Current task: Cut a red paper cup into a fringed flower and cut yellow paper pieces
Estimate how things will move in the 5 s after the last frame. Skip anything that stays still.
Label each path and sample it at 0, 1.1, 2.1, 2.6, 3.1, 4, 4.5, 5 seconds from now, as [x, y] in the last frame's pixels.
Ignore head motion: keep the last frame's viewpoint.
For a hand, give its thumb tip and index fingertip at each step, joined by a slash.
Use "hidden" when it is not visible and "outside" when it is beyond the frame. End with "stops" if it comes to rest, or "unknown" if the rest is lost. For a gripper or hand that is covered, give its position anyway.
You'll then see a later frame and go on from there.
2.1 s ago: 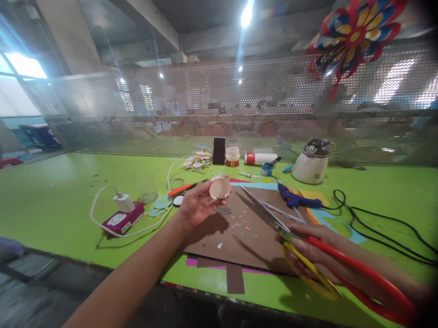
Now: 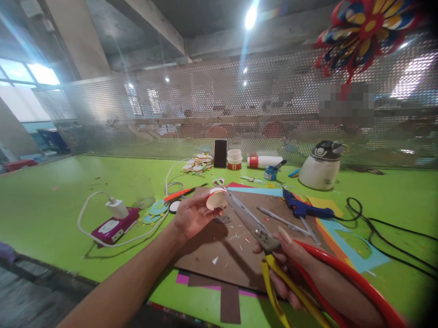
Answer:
large scissors with red and yellow handles: [270, 244] hidden [271, 244] [271, 246] [267, 249] [261, 254] stops

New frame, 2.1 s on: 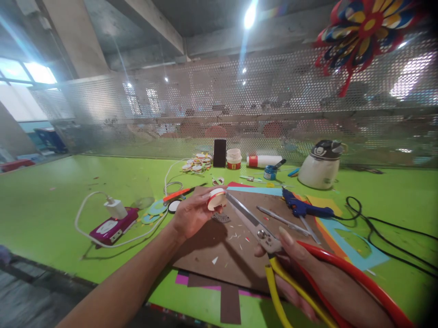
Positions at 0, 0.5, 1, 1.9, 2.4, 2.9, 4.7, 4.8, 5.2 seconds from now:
large scissors with red and yellow handles: [272, 244] [272, 246] [269, 249] [265, 254] [264, 253] [264, 254] [269, 250] stops
left hand: [210, 195]/[223, 189] [211, 195]/[223, 189] [207, 191]/[218, 184] [214, 197]/[224, 188] [214, 196]/[224, 188] [214, 197]/[224, 188] [215, 200]/[217, 181] [217, 202]/[220, 181] [221, 207]/[223, 183]
right hand: [272, 229]/[250, 255] [273, 232]/[263, 268] unknown

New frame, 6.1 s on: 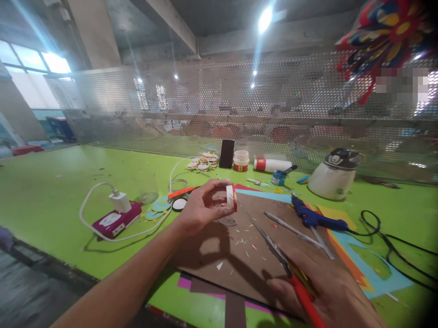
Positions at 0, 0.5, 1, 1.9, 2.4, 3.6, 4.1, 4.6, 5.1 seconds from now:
right hand: [272, 278]/[272, 268] [273, 278]/[274, 270] [274, 276]/[278, 272] [273, 276]/[275, 271] [274, 271]/[277, 269] [278, 270]/[274, 260] [279, 268]/[273, 247] [281, 266]/[278, 248] [280, 266]/[281, 265]

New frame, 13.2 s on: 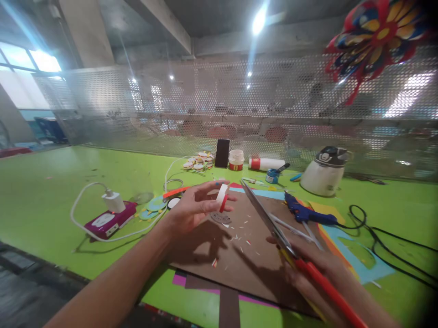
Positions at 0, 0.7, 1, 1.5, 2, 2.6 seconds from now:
red and white paper cup base: [222, 197] [228, 195] [227, 193] [223, 188] [225, 190] [224, 191]
large scissors with red and yellow handles: [287, 250] [280, 256] [280, 252] [275, 249] [276, 249] [279, 251]
left hand: [220, 206]/[229, 186] [232, 208]/[231, 183] [231, 207]/[230, 181] [231, 200]/[222, 178] [231, 203]/[225, 179] [234, 203]/[223, 180]
right hand: [286, 267]/[267, 247] [282, 274]/[262, 257] [286, 263]/[268, 241] [284, 269]/[269, 239] [285, 264]/[271, 238] [286, 268]/[273, 253]

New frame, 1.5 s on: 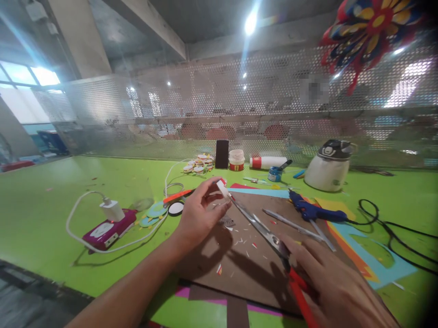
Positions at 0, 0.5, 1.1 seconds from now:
right hand: [295, 274]/[275, 242] [296, 269]/[278, 240] [297, 273]/[281, 256]

